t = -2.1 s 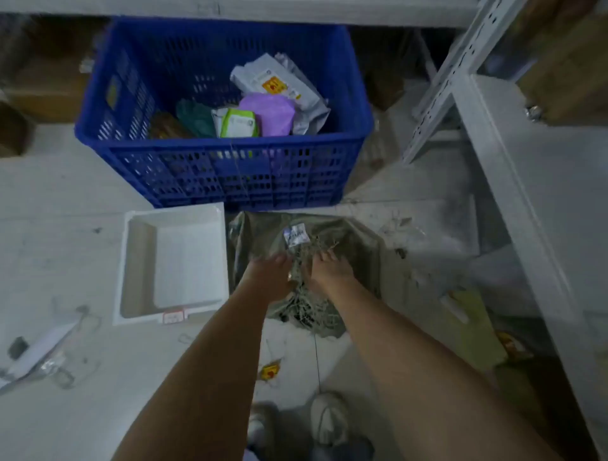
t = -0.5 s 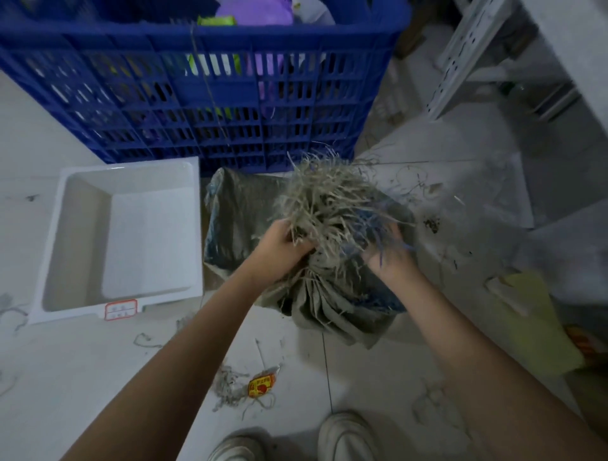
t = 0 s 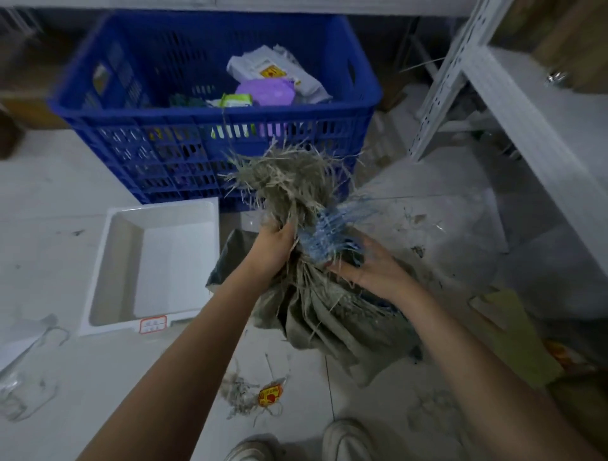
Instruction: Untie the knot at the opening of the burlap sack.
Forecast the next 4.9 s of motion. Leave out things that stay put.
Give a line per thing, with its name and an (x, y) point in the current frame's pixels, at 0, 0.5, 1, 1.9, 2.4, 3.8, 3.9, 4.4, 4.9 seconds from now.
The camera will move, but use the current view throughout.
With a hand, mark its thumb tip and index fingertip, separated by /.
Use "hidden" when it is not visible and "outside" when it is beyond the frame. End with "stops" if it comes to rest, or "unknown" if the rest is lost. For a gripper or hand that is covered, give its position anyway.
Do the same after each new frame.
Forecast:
green woven burlap sack: (318, 280) (328, 279) (345, 268) (336, 266) (332, 293) (326, 306) (327, 307) (326, 310) (323, 311)
thin tie string: hidden hidden (337, 236) (346, 220) (338, 225) (326, 222) (327, 222) (327, 234) (324, 241)
left hand: (298, 214)/(310, 225) (334, 221)/(325, 214) (345, 258)/(338, 239) (354, 251)/(367, 228) (337, 230)/(334, 211) (327, 225)/(324, 226) (327, 223)/(322, 228) (332, 236)/(326, 226) (314, 239)/(317, 239)
right hand: (326, 261)/(322, 236) (335, 224)/(347, 203) (362, 191)/(374, 188) (345, 221)/(341, 222) (343, 223)/(336, 237) (336, 222)/(332, 219) (335, 221)/(332, 220) (337, 231)/(333, 228) (328, 240)/(325, 238)

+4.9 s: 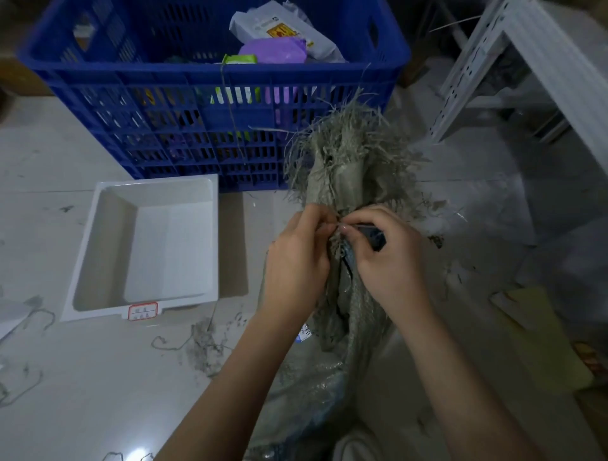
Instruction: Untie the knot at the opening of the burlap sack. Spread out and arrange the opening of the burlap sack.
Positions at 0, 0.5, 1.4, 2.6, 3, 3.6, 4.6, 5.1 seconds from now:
green woven burlap sack: (334, 309) (330, 304) (323, 294) hidden hidden (325, 248) (322, 268) (311, 269)
thin tie string: (338, 225) (311, 206) (237, 224) hidden hidden hidden (175, 278) (175, 278)
left hand: (326, 222)/(329, 222) (308, 219)/(310, 223) (224, 214)/(227, 215) unknown
right hand: (343, 224)/(340, 222) (352, 228)/(358, 221) (335, 229)/(360, 211) unknown

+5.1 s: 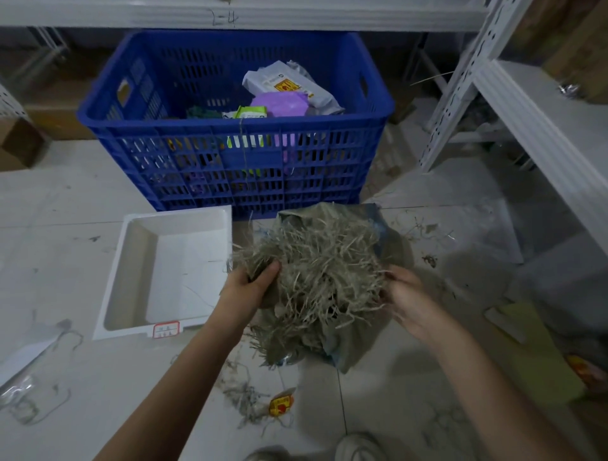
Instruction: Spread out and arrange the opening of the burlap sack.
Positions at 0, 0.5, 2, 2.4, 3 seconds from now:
green woven burlap sack: (318, 285) (335, 295) (320, 319) (326, 324) (340, 333)
left hand: (276, 261)/(279, 268) (276, 292)/(231, 244) (279, 291)/(271, 282) (249, 268)/(260, 275) (322, 316)/(314, 274)
right hand: (366, 283)/(359, 277) (449, 267)/(437, 273) (390, 304)/(380, 294) (405, 286)/(398, 286) (404, 292)/(392, 299)

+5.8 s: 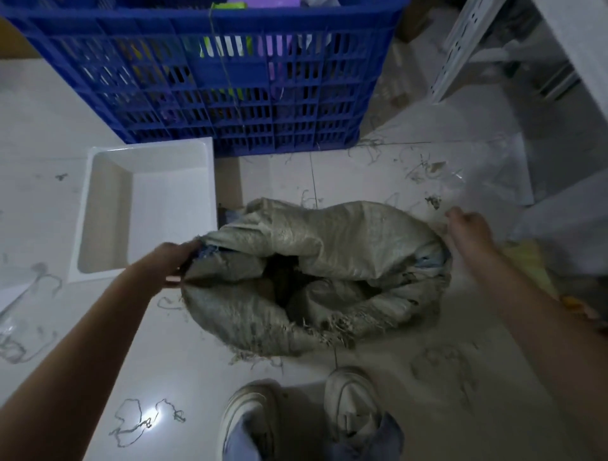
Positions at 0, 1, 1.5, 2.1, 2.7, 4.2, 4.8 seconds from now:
green woven burlap sack: (313, 276) (322, 264) (316, 268) (316, 274) (316, 272) (325, 237) (331, 241)
left hand: (205, 239)/(202, 255) (228, 172)/(233, 174) (287, 254)/(288, 237) (274, 384)/(291, 313) (265, 287)/(255, 266) (258, 237)/(282, 207) (321, 337)/(308, 275)
right hand: (447, 206)/(439, 225) (381, 172)/(382, 182) (330, 266)/(324, 234) (351, 361)/(303, 294) (336, 309)/(326, 262) (381, 269)/(364, 220) (359, 240)/(334, 180)

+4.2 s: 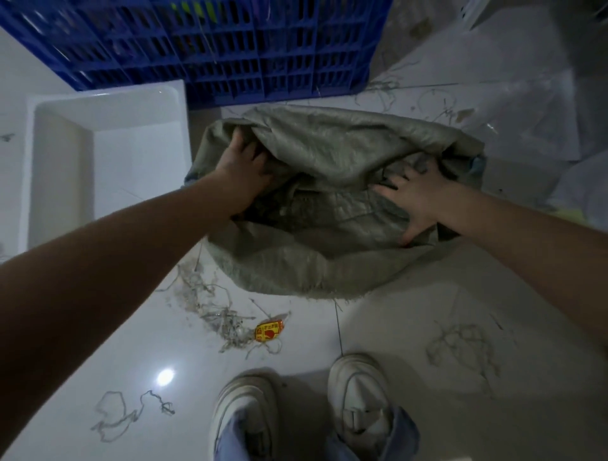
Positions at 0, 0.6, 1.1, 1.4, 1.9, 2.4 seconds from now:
green woven burlap sack: (328, 204) (336, 209) (339, 201) (330, 197) (309, 194) (318, 201)
left hand: (246, 206)/(275, 168) (324, 323)/(307, 250) (306, 214)/(308, 173) (254, 223)/(271, 169) (224, 206)/(253, 154) (269, 206)/(271, 191)
right hand: (396, 242)/(375, 182) (368, 207)/(339, 132) (321, 256)/(318, 208) (375, 253)/(356, 199) (370, 229)/(345, 179) (324, 221)/(329, 168)

